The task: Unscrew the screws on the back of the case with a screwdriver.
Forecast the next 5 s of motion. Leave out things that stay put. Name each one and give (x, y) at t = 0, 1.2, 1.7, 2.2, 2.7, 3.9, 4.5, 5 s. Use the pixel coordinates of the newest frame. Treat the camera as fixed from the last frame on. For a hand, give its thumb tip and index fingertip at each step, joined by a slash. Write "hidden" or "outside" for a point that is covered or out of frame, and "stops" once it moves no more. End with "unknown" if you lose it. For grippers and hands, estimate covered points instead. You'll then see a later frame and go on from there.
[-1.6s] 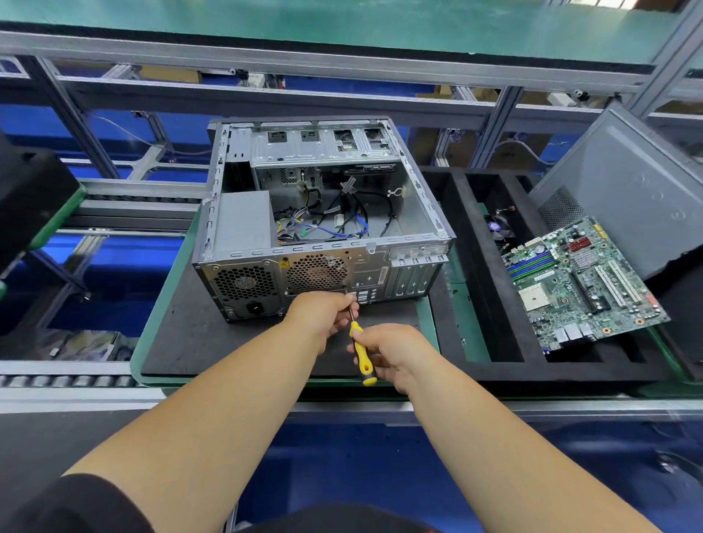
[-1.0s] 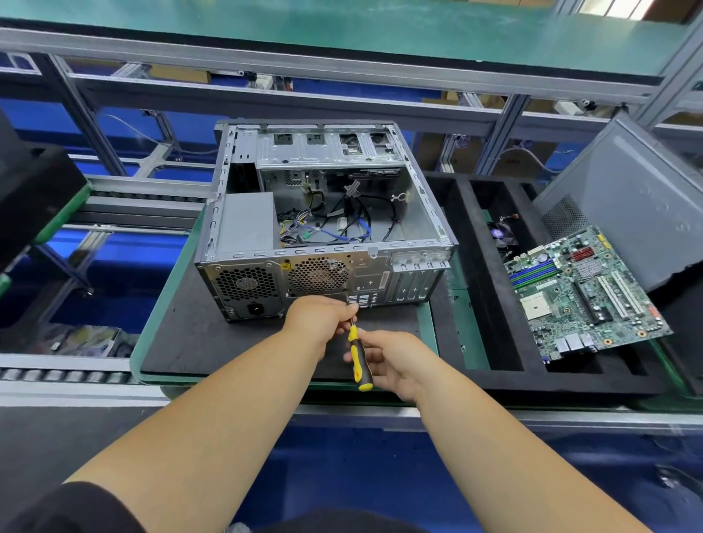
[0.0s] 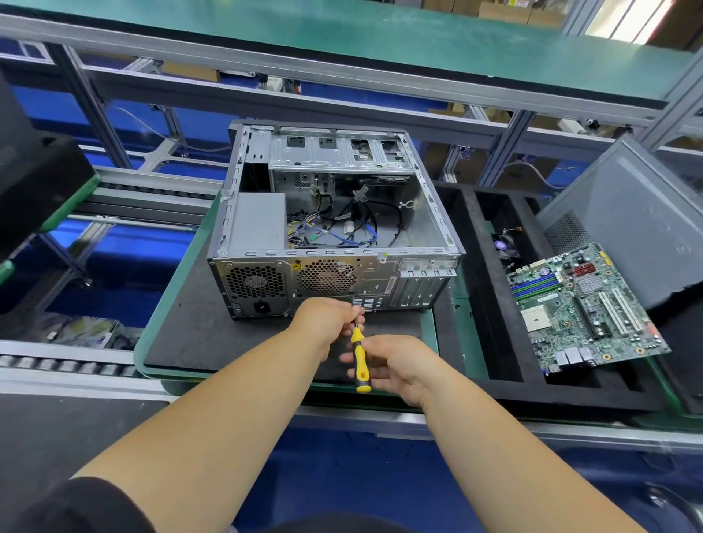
right hand: (359, 342)/(347, 347) (356, 341)/(345, 348) (351, 344)/(351, 350) (347, 336)/(346, 347) (348, 345)/(350, 348) (345, 346)/(358, 346) (351, 344)/(346, 345) (339, 345)/(350, 346)

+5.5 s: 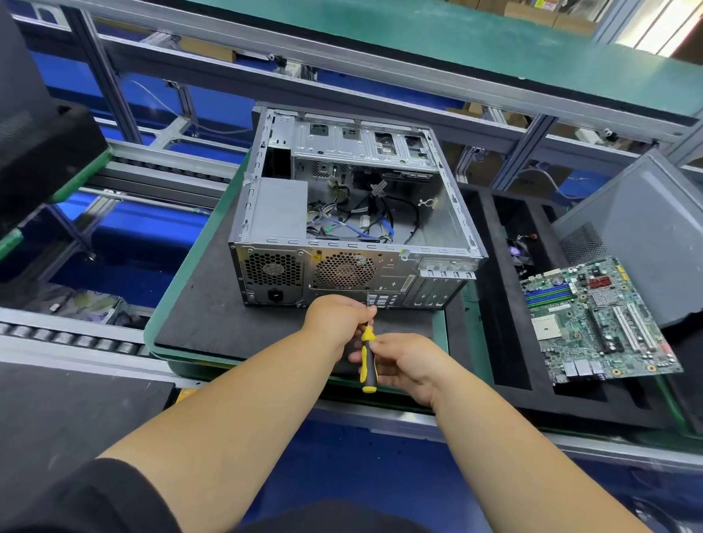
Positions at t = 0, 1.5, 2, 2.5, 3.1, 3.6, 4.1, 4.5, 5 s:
left hand: (376, 311)/(372, 318) (379, 308)/(374, 313) (374, 309)/(374, 317) (361, 297)/(372, 297) (374, 298)/(377, 307) (365, 299)/(375, 298) (363, 292)/(369, 294) stops
right hand: (368, 343)/(356, 345) (350, 344)/(372, 344) (376, 335)/(360, 341) (362, 331)/(369, 339) (372, 323)/(352, 342) (364, 331)/(359, 341) (364, 325)/(370, 336) (370, 329)/(366, 333) (365, 328)/(364, 334)

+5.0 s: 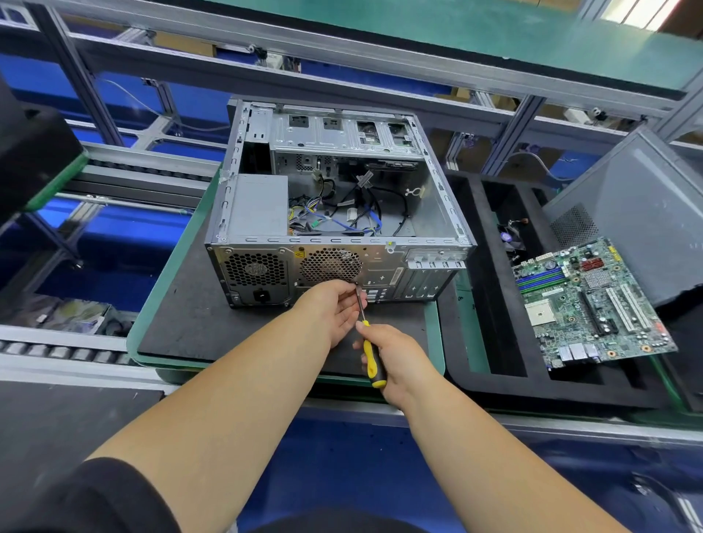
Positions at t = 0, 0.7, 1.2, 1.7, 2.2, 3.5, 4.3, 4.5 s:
yellow and black screwdriver: (368, 341) (369, 340) (371, 341) (414, 344) (486, 339) (372, 287) (311, 314) (318, 306)
left hand: (354, 289)/(362, 291) (351, 290)/(363, 292) (355, 286)/(363, 290) (378, 302)/(383, 309) (448, 324)/(453, 337) (269, 279)/(286, 268) (263, 278)/(274, 271) (283, 271)/(290, 263)
right hand: (355, 324)/(354, 331) (357, 326)/(356, 331) (361, 326)/(359, 331) (399, 326)/(395, 332) (461, 324)/(461, 329) (349, 293)/(343, 288) (307, 306)/(297, 310) (315, 300)/(306, 303)

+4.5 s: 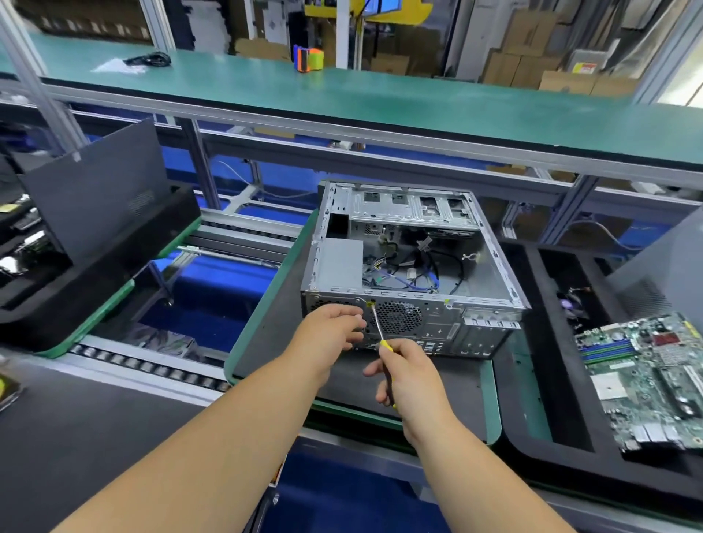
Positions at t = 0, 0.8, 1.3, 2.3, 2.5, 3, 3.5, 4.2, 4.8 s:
yellow and black screwdriver: (386, 351) (385, 345) (379, 350) (377, 351) (376, 351) (383, 342) (368, 351) (376, 351) (370, 351)
left hand: (359, 318)/(364, 312) (375, 306)/(379, 306) (379, 306)/(381, 311) (375, 286)/(364, 294) (375, 288)/(359, 295) (378, 294)/(360, 297) (378, 293)/(362, 295) (378, 294)/(366, 296) (375, 284)/(362, 294)
right hand: (383, 345)/(375, 346) (381, 340)/(373, 342) (381, 334)/(367, 345) (380, 338)/(359, 351) (380, 338)/(359, 353) (378, 333)/(385, 350) (373, 333)/(352, 348) (374, 333)/(359, 351) (376, 332)/(358, 351)

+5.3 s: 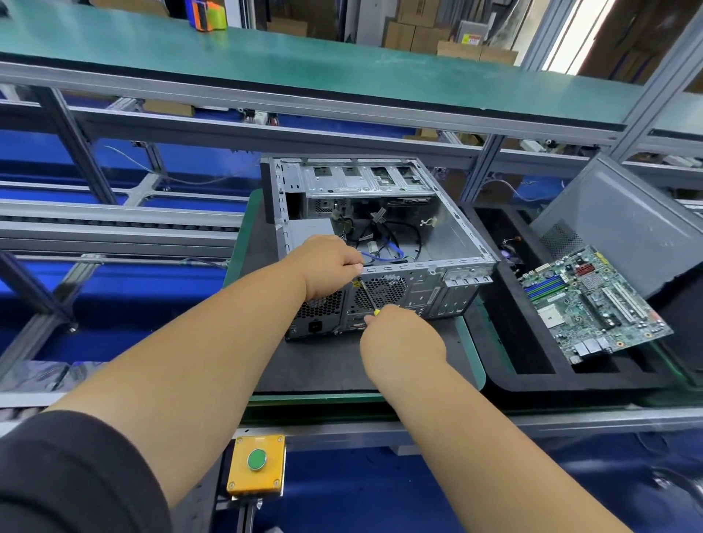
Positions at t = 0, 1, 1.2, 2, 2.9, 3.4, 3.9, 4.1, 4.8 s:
yellow and black screwdriver: (378, 314) (376, 326) (380, 312) (379, 327) (377, 319) (381, 329) (369, 298) (383, 315) (380, 319)
right hand: (375, 320)/(377, 327) (375, 308)/(368, 335) (378, 312)/(378, 324) (373, 309)/(365, 323) (368, 319)/(369, 335) (377, 308)/(364, 325) (375, 328)/(379, 311) (374, 319)/(378, 333) (373, 315)/(376, 337)

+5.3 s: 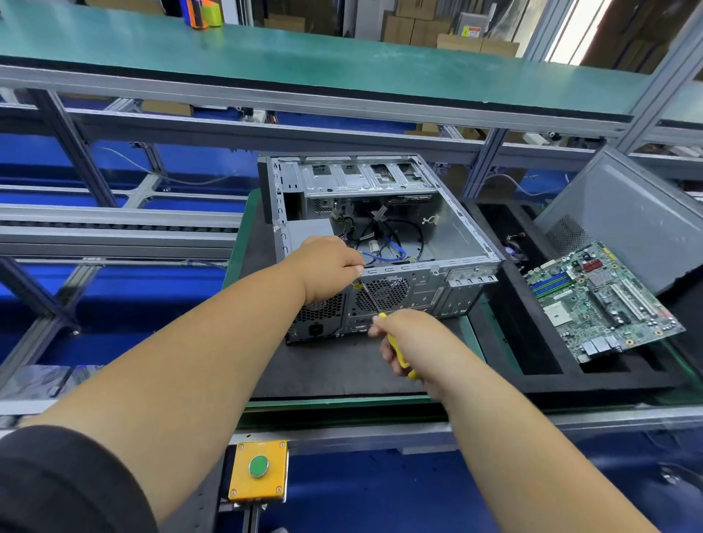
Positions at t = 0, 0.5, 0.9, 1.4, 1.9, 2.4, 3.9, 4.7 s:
yellow and black screwdriver: (388, 331) (382, 323) (377, 318) (387, 331) (378, 316) (376, 307) (388, 336) (386, 339)
left hand: (359, 262)/(344, 275) (359, 261)/(347, 276) (360, 260)/(350, 273) (360, 261)/(348, 274) (359, 261)/(350, 274) (358, 261)/(349, 275) (368, 290)/(358, 274) (366, 282)/(372, 296)
right hand: (376, 317)/(372, 335) (374, 323)/(373, 343) (379, 327)/(382, 320) (384, 320)/(371, 333) (383, 314)/(374, 340) (383, 336)/(382, 326) (381, 312)/(368, 343) (380, 317)/(370, 346)

